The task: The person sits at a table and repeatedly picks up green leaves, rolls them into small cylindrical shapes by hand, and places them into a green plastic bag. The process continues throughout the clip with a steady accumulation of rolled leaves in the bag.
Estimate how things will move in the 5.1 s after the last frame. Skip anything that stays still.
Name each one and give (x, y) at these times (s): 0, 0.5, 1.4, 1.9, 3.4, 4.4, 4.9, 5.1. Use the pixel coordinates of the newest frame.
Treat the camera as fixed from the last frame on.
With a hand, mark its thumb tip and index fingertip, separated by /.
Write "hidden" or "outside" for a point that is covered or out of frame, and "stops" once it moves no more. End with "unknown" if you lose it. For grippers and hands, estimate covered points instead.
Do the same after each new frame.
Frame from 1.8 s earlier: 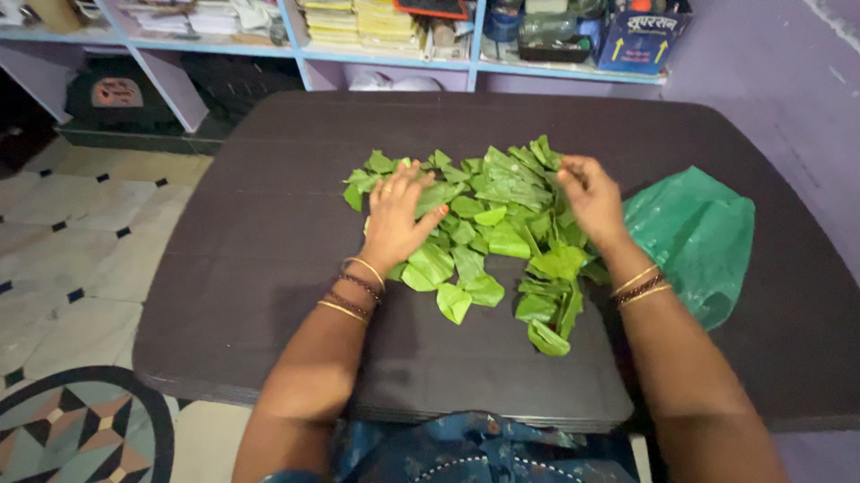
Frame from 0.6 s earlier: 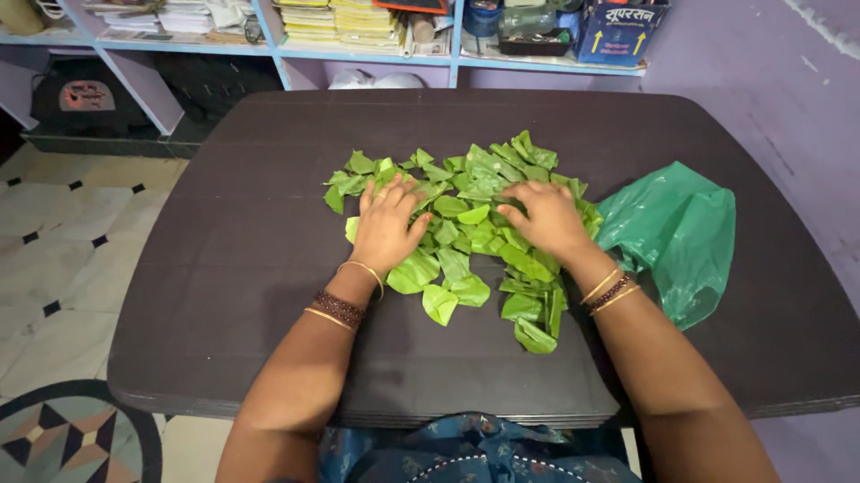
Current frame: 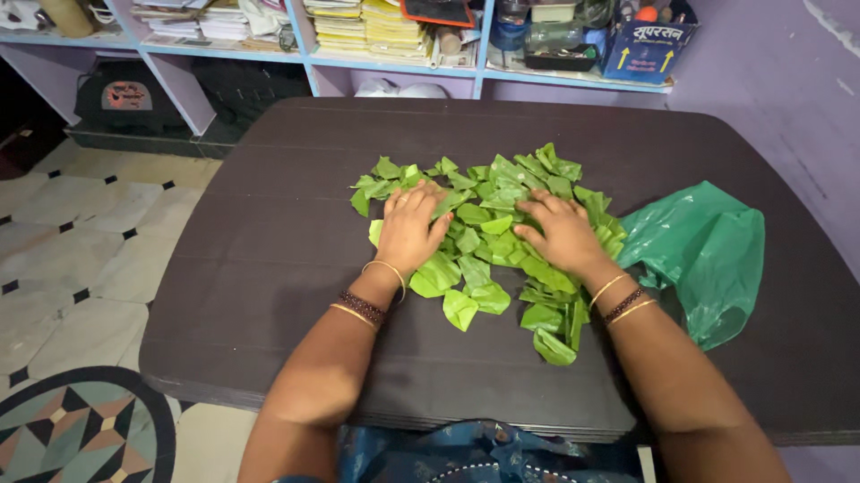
green plastic bag: (701, 258) (701, 258) (701, 258) (713, 232) (499, 198) (477, 148) (505, 180) (483, 191)
left hand: (447, 216)/(443, 195) (433, 210)/(443, 190) (441, 203)/(422, 182) (452, 209)/(451, 181) (464, 206)/(457, 204) (418, 190)/(413, 196) (495, 226)/(474, 214) (425, 181)/(439, 169)
right hand: (518, 230)/(521, 204) (538, 215)/(543, 202) (546, 206)/(551, 193) (646, 233)/(644, 196) (521, 193)/(510, 183) (539, 161)/(541, 175) (523, 210)/(517, 155) (540, 220)/(520, 160)

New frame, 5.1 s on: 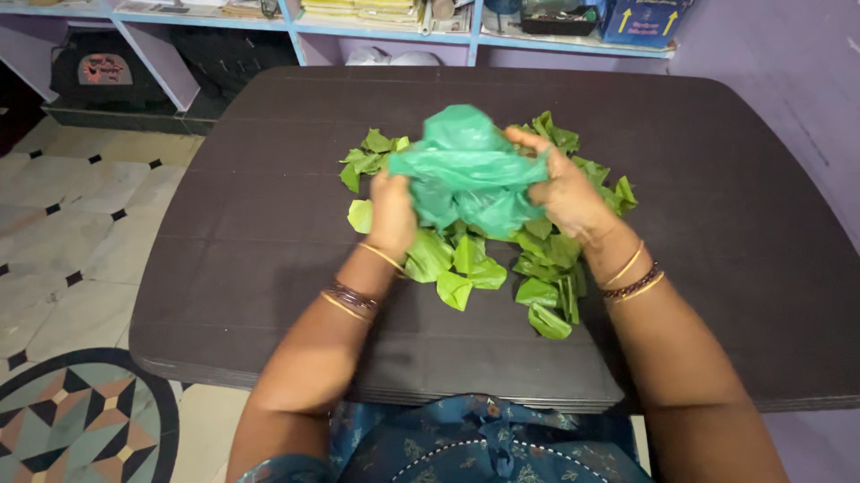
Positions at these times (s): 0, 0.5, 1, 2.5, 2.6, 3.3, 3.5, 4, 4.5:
green plastic bag: (469, 172) (469, 180) (461, 170) (505, 211) (507, 195) (496, 160) (505, 182) (490, 208) (482, 208)
left hand: (411, 163)/(426, 150) (434, 170)/(418, 140) (381, 163)/(388, 144) (447, 206)/(477, 183) (471, 204)/(473, 163) (442, 194)/(432, 139) (474, 222)/(472, 152) (454, 194)/(463, 177) (458, 204)/(472, 166)
right hand: (531, 202)/(510, 140) (505, 202)/(536, 155) (544, 185)/(537, 132) (556, 177)/(535, 133) (551, 149)/(545, 119) (558, 178)/(551, 120) (529, 189)/(532, 155) (522, 204)/(512, 187) (531, 214)/(481, 184)

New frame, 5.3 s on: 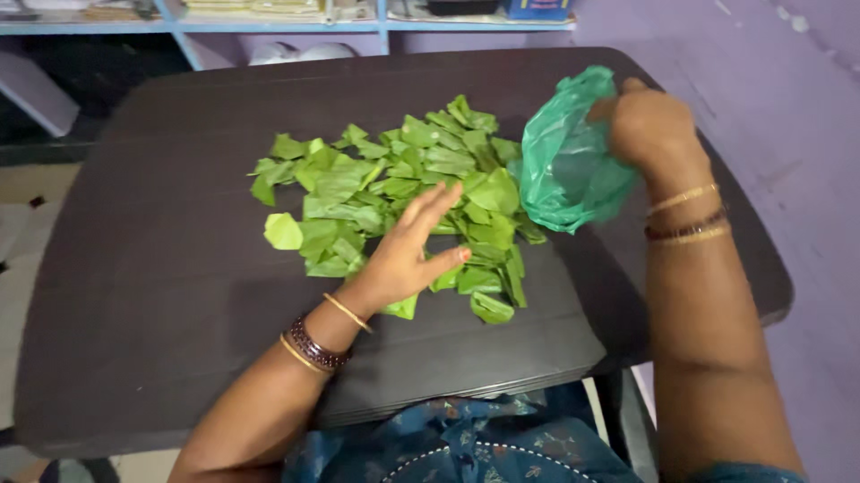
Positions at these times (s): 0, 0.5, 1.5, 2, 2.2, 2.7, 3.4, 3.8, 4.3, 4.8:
green plastic bag: (575, 154) (570, 157) (606, 169) (563, 180) stops
green leaf: hidden hidden hidden hidden hidden (462, 201) (416, 220) (433, 237) (433, 233) (427, 235)
left hand: (463, 258)/(450, 187) (477, 309)/(496, 269) (462, 280)/(466, 239) (464, 274)/(464, 239) (458, 268)/(459, 240) (428, 215)/(432, 223) (418, 206)/(407, 202) (439, 227)/(434, 223) (433, 216)/(436, 221) (426, 212)/(415, 235)
right hand: (614, 133)/(593, 115) (536, 175)/(551, 166) (569, 197)/(575, 162) (524, 173)/(531, 160) (521, 174)/(522, 171) (469, 184)/(465, 170) (436, 234)/(428, 205) (438, 217)/(434, 211) (446, 212)/(443, 211) (440, 223)/(435, 212)

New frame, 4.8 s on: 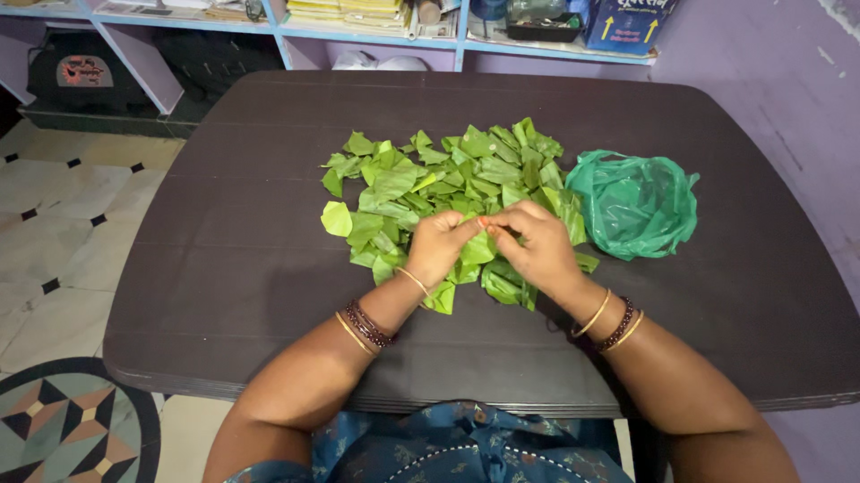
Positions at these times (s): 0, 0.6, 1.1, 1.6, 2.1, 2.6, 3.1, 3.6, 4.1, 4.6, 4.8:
green leaf: (477, 241) (475, 239) (474, 239) (478, 238) (479, 235) (481, 231) (479, 229) (478, 219) (551, 209) (627, 199) (627, 199)
left hand: (479, 220)/(465, 240) (478, 220)/(470, 238) (476, 221)/(474, 234) (479, 222)/(474, 237) (478, 221)/(474, 237) (480, 218)/(473, 235) (475, 219)/(475, 232) (475, 224)/(478, 232) (475, 224)/(479, 227) (476, 222)/(480, 224) (479, 223)/(487, 226)
right hand: (492, 232)/(489, 220) (492, 234)/(492, 225) (491, 234)/(490, 225) (495, 231)/(496, 225) (489, 224)/(491, 222) (493, 225)/(489, 223) (492, 226)/(486, 225) (489, 227)/(489, 224) (631, 195)/(637, 204) (556, 199)/(558, 197) (564, 180)/(568, 176)

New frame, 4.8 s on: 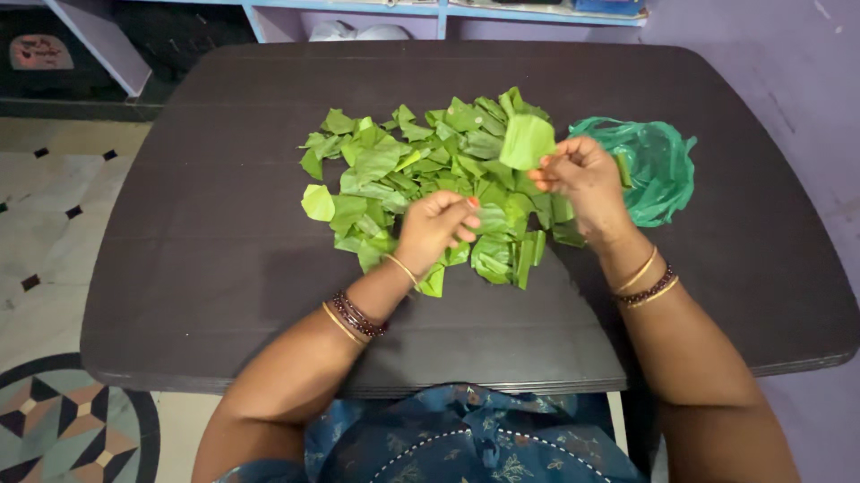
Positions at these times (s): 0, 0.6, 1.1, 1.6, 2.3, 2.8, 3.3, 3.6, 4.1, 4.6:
green leaf: (527, 142) (470, 195) (469, 234) (472, 234) (471, 234) (462, 232) (464, 225) (465, 225) (460, 224) (466, 218)
left hand: (466, 205)/(474, 208) (457, 194)/(457, 192) (462, 206)/(469, 213) (478, 234)/(475, 223) (469, 210)/(471, 215) (464, 205)/(463, 215) stops
right hand: (551, 155)/(555, 151) (476, 206)/(469, 221) (480, 224)/(472, 205) (486, 210)/(484, 207) (485, 205)/(481, 198) (481, 220)/(478, 208) (482, 213)/(483, 206) (482, 208)/(479, 208) (476, 219)/(480, 211) (484, 210)/(485, 205)

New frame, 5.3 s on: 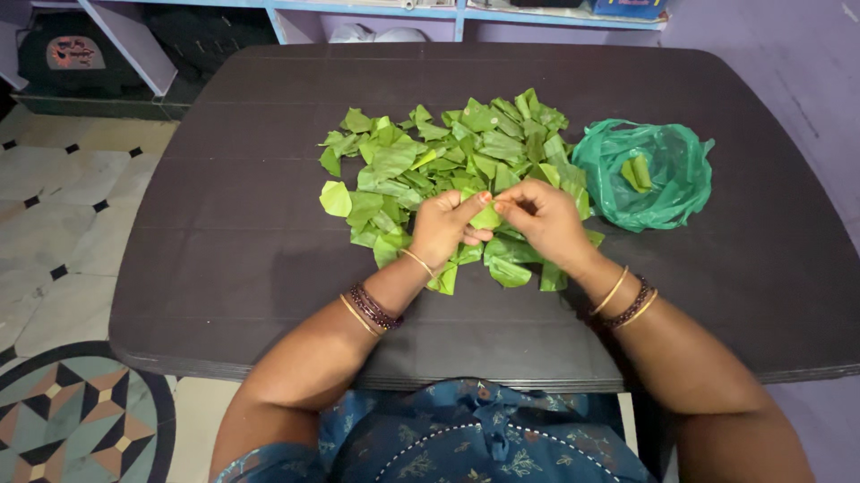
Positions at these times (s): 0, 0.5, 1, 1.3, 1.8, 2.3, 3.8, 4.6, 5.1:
green leaf: (484, 212) (483, 210) (484, 212) (487, 209) (487, 207) hidden (632, 183) stops
green leaf: hidden hidden hidden hidden hidden hidden (500, 208) (488, 209) (484, 221)
left hand: (484, 195)/(481, 213) (481, 197)/(480, 210) (479, 198)/(479, 209) (481, 196)/(479, 210) (480, 200)/(484, 203) (475, 202)/(475, 179) (496, 227)/(496, 203) (487, 205)/(496, 207) (487, 208)/(497, 213)
right hand: (500, 207)/(501, 205) (498, 205)/(495, 204) (500, 207)/(495, 207) (499, 212)/(499, 205) (500, 214)/(505, 207) (567, 178)/(566, 171) (514, 203)/(518, 178) (518, 197)/(509, 179) (503, 216)/(501, 201)

